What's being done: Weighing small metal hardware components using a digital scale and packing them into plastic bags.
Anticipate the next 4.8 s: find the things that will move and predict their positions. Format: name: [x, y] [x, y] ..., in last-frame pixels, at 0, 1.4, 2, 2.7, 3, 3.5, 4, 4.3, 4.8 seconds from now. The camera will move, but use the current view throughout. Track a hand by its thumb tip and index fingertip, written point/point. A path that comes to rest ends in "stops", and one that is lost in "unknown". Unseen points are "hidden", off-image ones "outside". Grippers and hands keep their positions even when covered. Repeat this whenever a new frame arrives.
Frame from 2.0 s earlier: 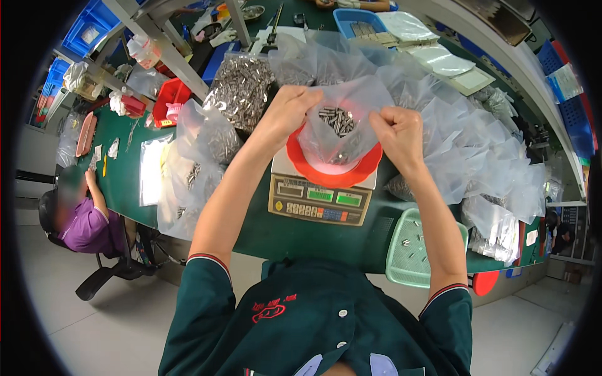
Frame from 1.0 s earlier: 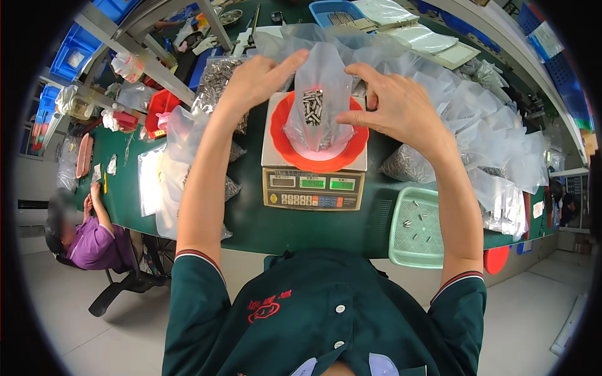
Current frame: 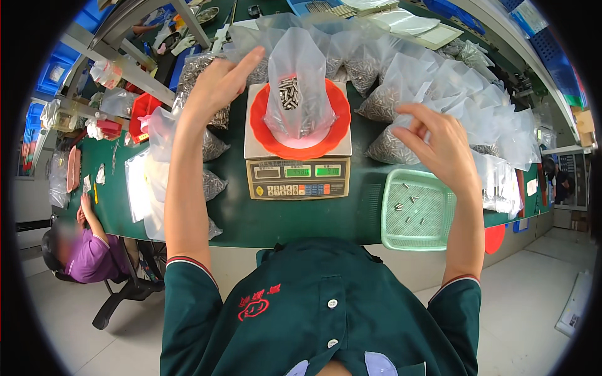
large clear plastic bag of metal pins: [297, 92] [297, 92] [297, 92] [297, 92] [297, 92] [304, 95] [307, 100] [300, 92] [300, 92]
handful of metal pins: hidden hidden hidden [498, 167] [415, 74] hidden hidden hidden hidden
left hand: [259, 54]/[231, 91] [307, 236]/[293, 251] [325, 240]/[312, 252] [303, 226]/[294, 232] [262, 137]/[268, 125] [275, 103]/[277, 100] [271, 105]/[278, 99] [271, 164]/[277, 153] [377, 220]/[366, 205]
right hand: [396, 131]/[403, 117] [463, 163]/[464, 158] [460, 156]/[459, 154] [504, 154]/[499, 163] [395, 49]/[401, 68] [300, 86]/[303, 77] [303, 79]/[295, 68] [457, 192]/[460, 188] [449, 235]/[452, 232]

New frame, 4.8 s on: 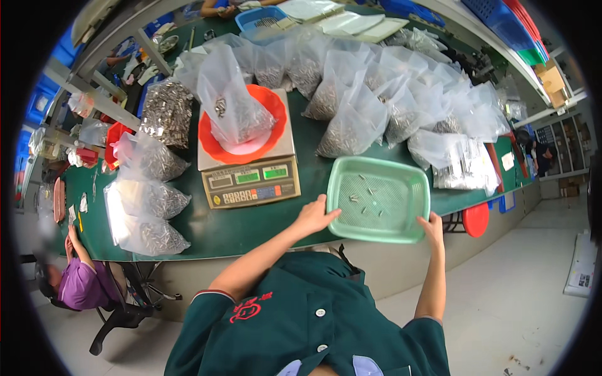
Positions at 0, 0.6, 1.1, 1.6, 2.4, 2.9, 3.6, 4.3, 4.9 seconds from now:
green plastic mesh basket: [378, 200] [385, 182] [333, 13] [133, 52] [408, 202] [374, 207] [375, 198] stops
left hand: [333, 213]/[321, 202] [269, 171]/[269, 155] [226, 99]/[215, 84] [235, 102]/[214, 86] [172, 150]/[162, 132] [196, 201]/[190, 190] [246, 216]/[239, 204] [262, 231]/[255, 222] [295, 225]/[288, 217]
right hand: [418, 219]/[421, 217] [499, 239]/[482, 217] unknown

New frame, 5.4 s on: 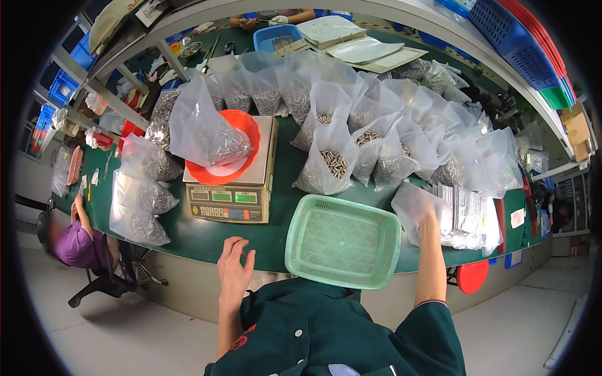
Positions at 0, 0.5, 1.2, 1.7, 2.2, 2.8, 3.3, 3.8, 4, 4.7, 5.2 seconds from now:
handful of metal pins: hidden [424, 216] [244, 131] [206, 101] hidden hidden hidden hidden hidden hidden hidden
handful of metal pins: hidden hidden hidden hidden hidden hidden hidden hidden hidden [431, 223] [342, 164]
left hand: [248, 254]/[244, 245] [255, 253]/[251, 244] [202, 234]/[197, 227] [170, 232]/[167, 227] [180, 235]/[176, 230] [202, 231]/[198, 225] [205, 234]/[201, 227] [201, 241]/[197, 236] [200, 244]/[196, 239] [209, 240]/[206, 235] [198, 237]/[195, 231]
right hand: [412, 193]/[410, 193] [430, 201]/[422, 204] [238, 103]/[232, 125] [194, 82]/[194, 94] [189, 118]/[203, 111] [440, 228]/[441, 228] [405, 194]/[408, 191] [404, 189]/[409, 191] [411, 195]/[414, 192] [436, 208]/[429, 215] [263, 96]/[261, 126]

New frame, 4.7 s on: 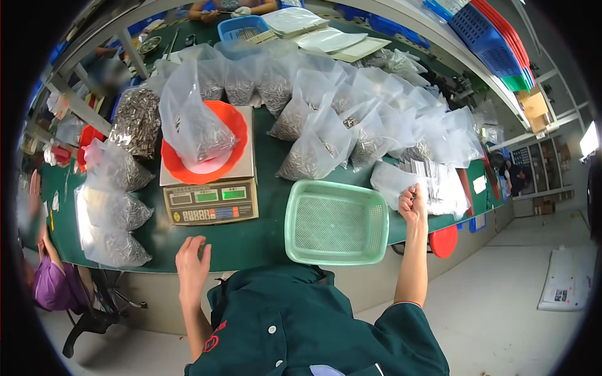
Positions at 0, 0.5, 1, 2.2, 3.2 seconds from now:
handful of metal pins: [413, 197] [339, 150] [203, 87] hidden hidden
left hand: [206, 247]/[202, 242] [192, 246]/[187, 240] [171, 251]/[167, 247] [189, 241]/[185, 236] [191, 248]/[188, 243]
right hand: [416, 184]/[410, 191] [300, 79]/[303, 110] [190, 60]/[187, 74] [392, 114]/[364, 108] [357, 217]/[362, 207]

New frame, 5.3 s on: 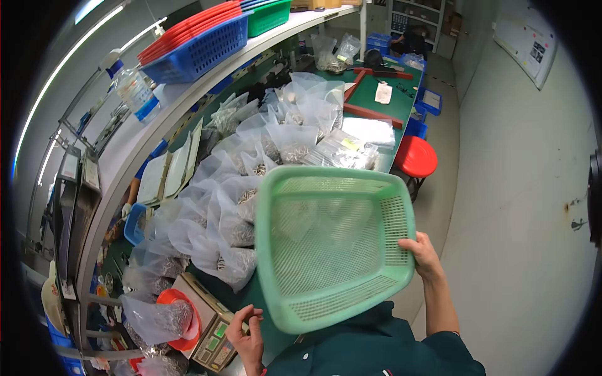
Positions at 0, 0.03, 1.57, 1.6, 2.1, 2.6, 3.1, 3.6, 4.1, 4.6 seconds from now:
green plastic mesh basket: [334, 246] [348, 237] [385, 100] [385, 100] [380, 122] [372, 117] stops
nearly empty clear plastic bag of metal pins: [297, 210] [297, 210] [297, 210] [297, 210] [297, 210] [297, 210] [295, 215] [293, 208] [361, 116] [374, 106]
left hand: [253, 316]/[249, 308] [254, 314]/[250, 306] [324, 246]/[321, 246] [325, 244]/[322, 244] [326, 238]/[323, 238] [320, 245]/[316, 245] [293, 235]/[282, 235] [269, 221]/[273, 220] [318, 141]/[314, 133] [288, 240]/[288, 237]
right hand: [398, 242]/[391, 237] [407, 240]/[401, 235] [408, 110]/[409, 113] [408, 110]/[409, 113] [410, 132]/[408, 133] [408, 120]/[411, 116] [304, 207]/[299, 183] [308, 193]/[298, 194] [378, 85]/[369, 82] [386, 88]/[381, 87]

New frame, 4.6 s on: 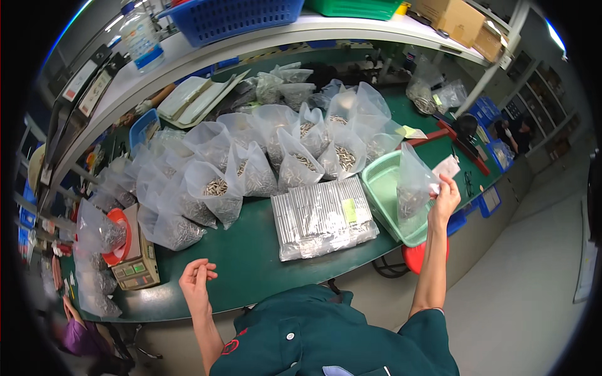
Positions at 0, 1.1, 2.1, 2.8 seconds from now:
large clear plastic bag of metal pins: [101, 230] [101, 230] [96, 225] [77, 252]
left hand: [199, 265]/[203, 261] [93, 277]/[96, 274] [84, 218]/[88, 220] [68, 246]/[70, 254]
right hand: [442, 182]/[438, 176] [133, 242]/[139, 250] [93, 213]/[101, 220] [79, 240]/[88, 257]

